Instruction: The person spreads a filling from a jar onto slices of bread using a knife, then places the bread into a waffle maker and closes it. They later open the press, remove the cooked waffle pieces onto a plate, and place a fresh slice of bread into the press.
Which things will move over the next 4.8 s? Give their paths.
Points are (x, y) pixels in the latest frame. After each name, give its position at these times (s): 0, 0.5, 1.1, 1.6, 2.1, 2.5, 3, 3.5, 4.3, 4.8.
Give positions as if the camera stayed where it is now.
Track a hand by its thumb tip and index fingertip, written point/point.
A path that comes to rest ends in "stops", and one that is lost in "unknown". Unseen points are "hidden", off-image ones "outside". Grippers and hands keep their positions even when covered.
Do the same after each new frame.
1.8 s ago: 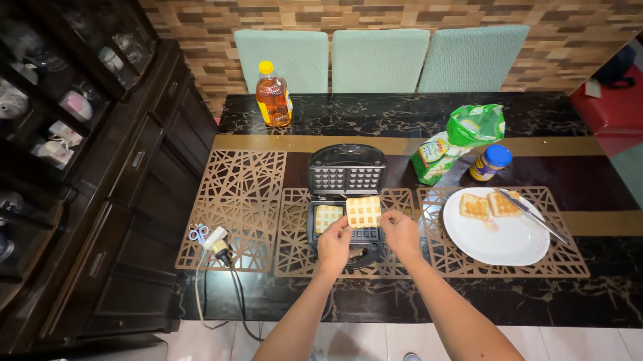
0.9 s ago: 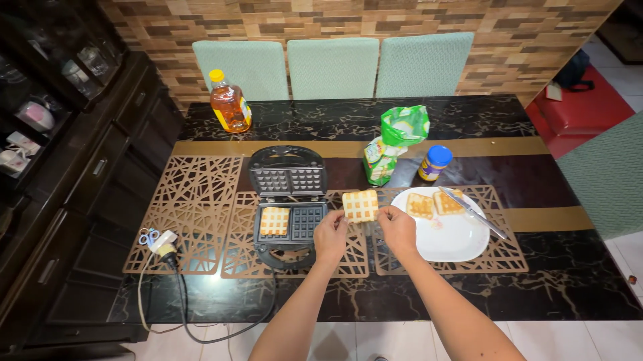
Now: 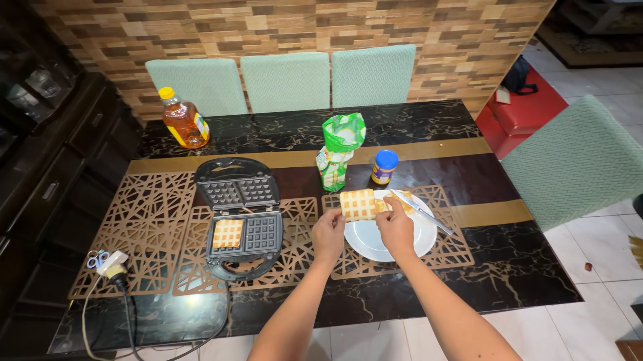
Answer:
toasted waffle piece: (358, 205) (370, 208) (373, 216) (371, 222) stops
left hand: (342, 216)/(342, 212) (356, 219)/(352, 214) (357, 227)/(354, 222) (357, 228)/(356, 224) (355, 237)/(357, 229) (356, 236)/(356, 231) (357, 233)/(354, 227) (364, 223)/(357, 209) (363, 215)/(348, 188) (330, 208)/(313, 182)
right hand: (379, 215)/(385, 199) (392, 218)/(396, 206) (393, 226)/(395, 215) (389, 232)/(391, 221) (386, 240)/(388, 227) (385, 240)/(387, 227) (387, 237)/(390, 226) (388, 228)/(391, 217) (382, 217)/(388, 205) (351, 210)/(359, 199)

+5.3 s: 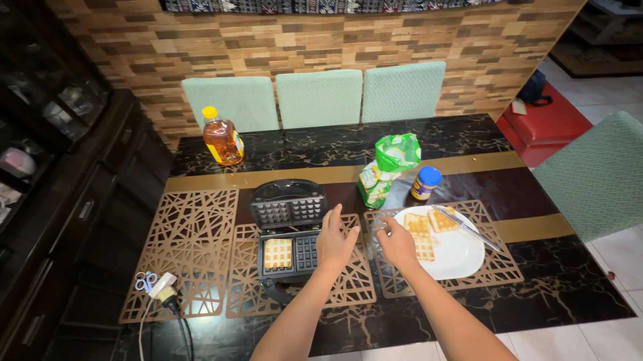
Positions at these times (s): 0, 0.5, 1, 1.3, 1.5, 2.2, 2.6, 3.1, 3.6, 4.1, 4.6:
left hand: (356, 230)/(339, 206) (329, 232)/(312, 209) (311, 235)/(293, 212) (297, 237)/(278, 217) (285, 238)/(267, 218) (271, 244)/(256, 226) (264, 252)/(257, 244) (265, 260)/(262, 254) stops
right hand: (378, 231)/(382, 218) (353, 232)/(358, 221) (336, 235)/(341, 223) (325, 237)/(330, 226) (314, 237)/(319, 226) (301, 241)/(306, 232) (297, 252)/(300, 245) (294, 260)/(298, 253) (292, 261)/(295, 255) stops

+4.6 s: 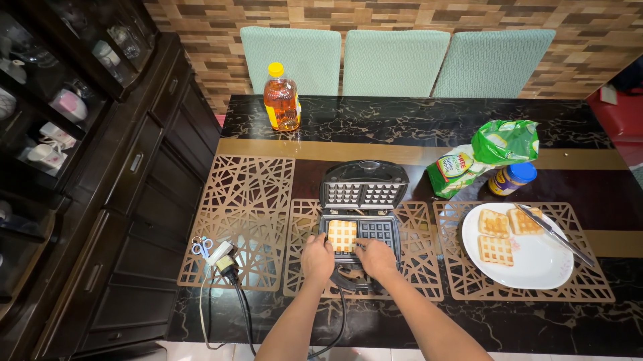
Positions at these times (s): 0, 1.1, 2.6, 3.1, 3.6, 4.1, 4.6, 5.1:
toasted waffle piece: (343, 236) (349, 233) (405, 227) (457, 233) (502, 236) (543, 241) (562, 248) (566, 252)
left hand: (327, 241)/(323, 234) (337, 240)/(334, 234) (384, 236)/(381, 230) (432, 242)/(427, 234) (476, 246)/(470, 237) (515, 253)/(509, 241) (532, 258)/(527, 244) (537, 262)/(533, 248)
right hand: (356, 248)/(357, 242) (360, 248)/(363, 242) (410, 231)/(412, 224) (457, 237)/(456, 238) (500, 244)/(498, 244) (540, 251)/(536, 251) (565, 259)/(556, 257) (576, 270)/(566, 261)

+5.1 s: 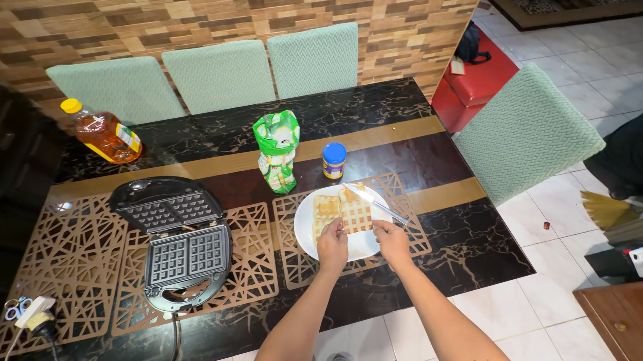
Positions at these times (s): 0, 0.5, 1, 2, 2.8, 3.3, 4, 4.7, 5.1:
toasted waffle piece: (356, 217) (361, 220) (362, 225) (360, 225) (359, 231) (351, 236) stops
left hand: (342, 232)/(341, 219) (350, 239)/(346, 225) (355, 242)/(350, 232) (355, 242)/(346, 230) (347, 236)/(334, 217) (333, 237)/(321, 217) (328, 238)/(317, 218) (320, 237)/(310, 217) (316, 238)/(306, 218)
right hand: (375, 230)/(372, 223) (378, 234)/(376, 227) (377, 236)/(376, 233) (374, 239)/(377, 230) (369, 226)/(378, 215) (366, 228)/(375, 218) (365, 230)/(375, 220) (359, 230)/(370, 218) (356, 229)/(368, 218)

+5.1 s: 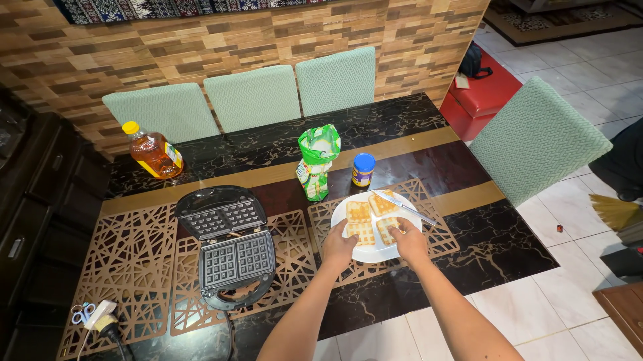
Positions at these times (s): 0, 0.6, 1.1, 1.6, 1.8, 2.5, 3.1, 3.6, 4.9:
left hand: (356, 237)/(344, 219) (346, 235)/(335, 217) (323, 235)/(314, 217) (320, 232)/(310, 215) (326, 230)/(313, 213) (341, 226)/(325, 211) (335, 208)/(320, 193) (324, 196)/(312, 183) (313, 167)/(310, 163)
right hand: (390, 228)/(399, 219) (381, 228)/(390, 219) (356, 228)/(367, 218) (349, 221)/(359, 210) (354, 218)/(362, 207) (365, 215)/(368, 203) (357, 197)/(362, 187) (343, 187)/(350, 177) (347, 170)/(351, 162)

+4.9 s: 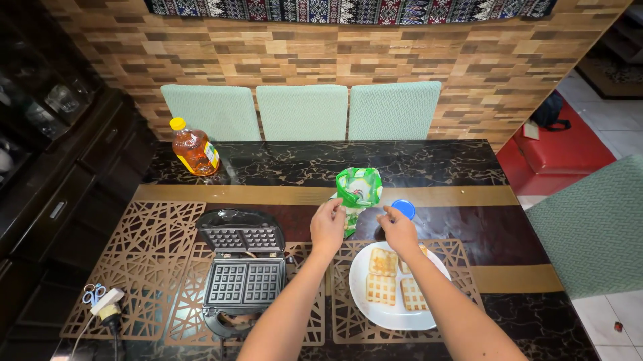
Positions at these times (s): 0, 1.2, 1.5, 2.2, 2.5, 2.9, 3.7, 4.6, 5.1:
green bread bag: (356, 198) (346, 205) (347, 205) (343, 204) (341, 204) (339, 203) (354, 186) stops
left hand: (342, 208)/(340, 201) (347, 218)/(345, 218) (347, 220)/(344, 220) (343, 221)/(341, 221) (342, 222)/(341, 221) (340, 222)/(338, 221) (344, 195)/(343, 195) (347, 181)/(348, 179) (351, 191)/(353, 188)
right hand: (379, 216)/(386, 207) (369, 216)/(371, 223) (367, 217)/(369, 224) (362, 219)/(370, 227) (359, 215)/(365, 228) (362, 208)/(359, 222) (361, 200)/(365, 193) (385, 185)/(383, 185) (369, 197)/(363, 194)

